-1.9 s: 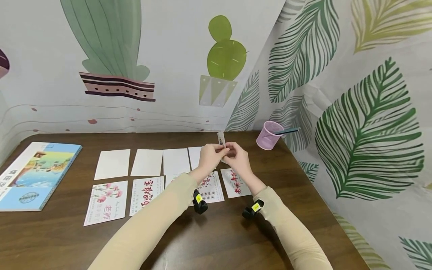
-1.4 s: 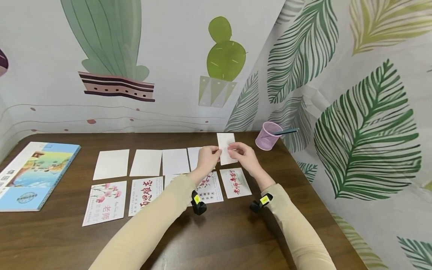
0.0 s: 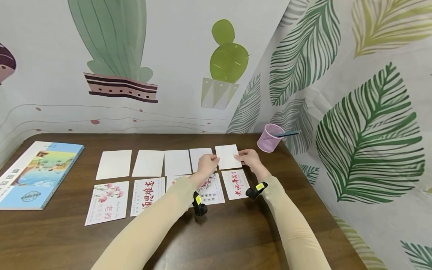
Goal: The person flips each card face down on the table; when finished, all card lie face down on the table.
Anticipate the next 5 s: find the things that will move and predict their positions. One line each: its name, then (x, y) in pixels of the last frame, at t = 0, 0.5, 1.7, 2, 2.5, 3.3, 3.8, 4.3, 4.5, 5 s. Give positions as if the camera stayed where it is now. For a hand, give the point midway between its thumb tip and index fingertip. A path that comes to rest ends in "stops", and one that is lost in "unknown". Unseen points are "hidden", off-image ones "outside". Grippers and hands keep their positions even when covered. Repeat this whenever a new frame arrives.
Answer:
left hand: (219, 157) (220, 158) (180, 167) (142, 170) (96, 179) (97, 189) (98, 192) (99, 186) (101, 191) (100, 192)
right hand: (237, 155) (236, 156) (199, 155) (164, 168) (124, 190) (119, 195) stops

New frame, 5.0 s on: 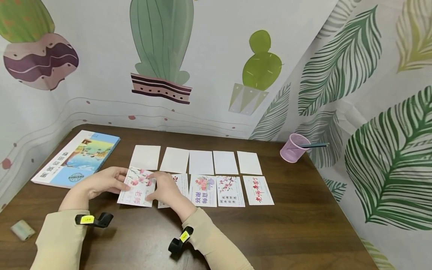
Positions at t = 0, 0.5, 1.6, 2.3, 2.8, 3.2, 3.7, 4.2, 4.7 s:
pink carnation greeting card: (137, 187) (140, 172) (147, 170) (136, 186) (135, 188) stops
left hand: (133, 182) (135, 170) (143, 164) (126, 179) (124, 182) (125, 183) (130, 177) (160, 176) (168, 181)
right hand: (147, 189) (143, 172) (159, 168) (149, 183) (150, 185) (147, 190) (156, 182) (185, 179) (185, 182)

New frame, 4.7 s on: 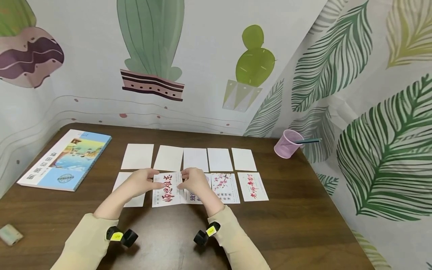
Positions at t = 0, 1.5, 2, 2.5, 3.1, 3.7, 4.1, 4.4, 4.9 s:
red calligraphy greeting card: (167, 189) (167, 187) (168, 180) (162, 174) (161, 173) (164, 178) (165, 186) stops
left hand: (162, 180) (161, 184) (166, 175) (168, 169) (157, 170) (152, 174) (152, 181) (152, 183) (153, 185)
right hand: (179, 180) (170, 186) (169, 178) (160, 176) (162, 176) (177, 172) (177, 179) stops

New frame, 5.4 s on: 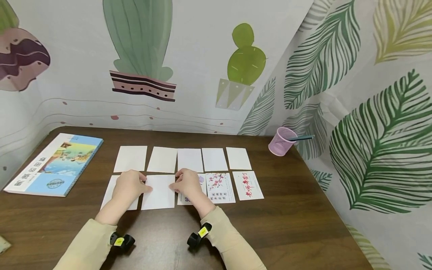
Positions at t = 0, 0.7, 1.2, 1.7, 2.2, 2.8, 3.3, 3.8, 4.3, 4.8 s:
bouquet greeting card with purple lettering: (192, 189) (192, 189) (192, 189) (193, 188) (192, 187) (191, 185) (192, 172) (194, 170) (193, 173) (197, 179)
left hand: (148, 186) (178, 183) (185, 178) (186, 179) (183, 173) (185, 181) (184, 170) (194, 172) (194, 175) (183, 170)
right hand: (173, 181) (204, 176) (199, 182) (199, 183) (198, 182) (198, 180) (192, 169) (191, 166) (198, 171) (205, 174)

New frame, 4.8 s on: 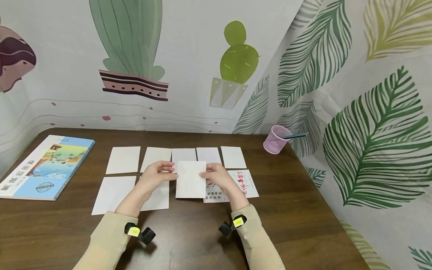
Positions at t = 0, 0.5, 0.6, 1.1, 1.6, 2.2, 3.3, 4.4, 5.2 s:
bouquet greeting card with purple lettering: (191, 179) (187, 186) (186, 186) stops
left hand: (177, 170) (175, 175) (174, 175) (173, 179) (173, 180) (173, 180) (204, 188) (212, 189) (211, 191)
right hand: (199, 174) (197, 182) (196, 182) (197, 182) (197, 183) (198, 182) (222, 176) stops

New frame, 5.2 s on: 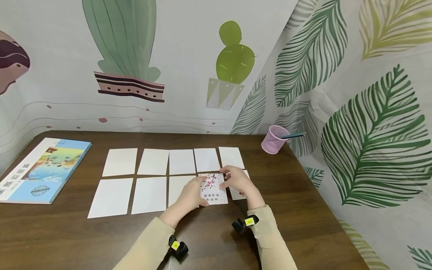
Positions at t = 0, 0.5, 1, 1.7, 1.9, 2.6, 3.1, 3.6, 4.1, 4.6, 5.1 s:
plum blossom greeting card: (213, 189) (213, 187) (213, 186) (211, 175) (210, 175) (208, 176) (212, 175) (213, 182) (214, 187) stops
left hand: (208, 192) (209, 190) (209, 190) (211, 173) (210, 170) (210, 170) (203, 171) (202, 178) (201, 181) stops
right hand: (220, 179) (222, 174) (219, 183) (217, 172) (213, 172) (209, 176) (224, 169) (224, 173) (224, 179) stops

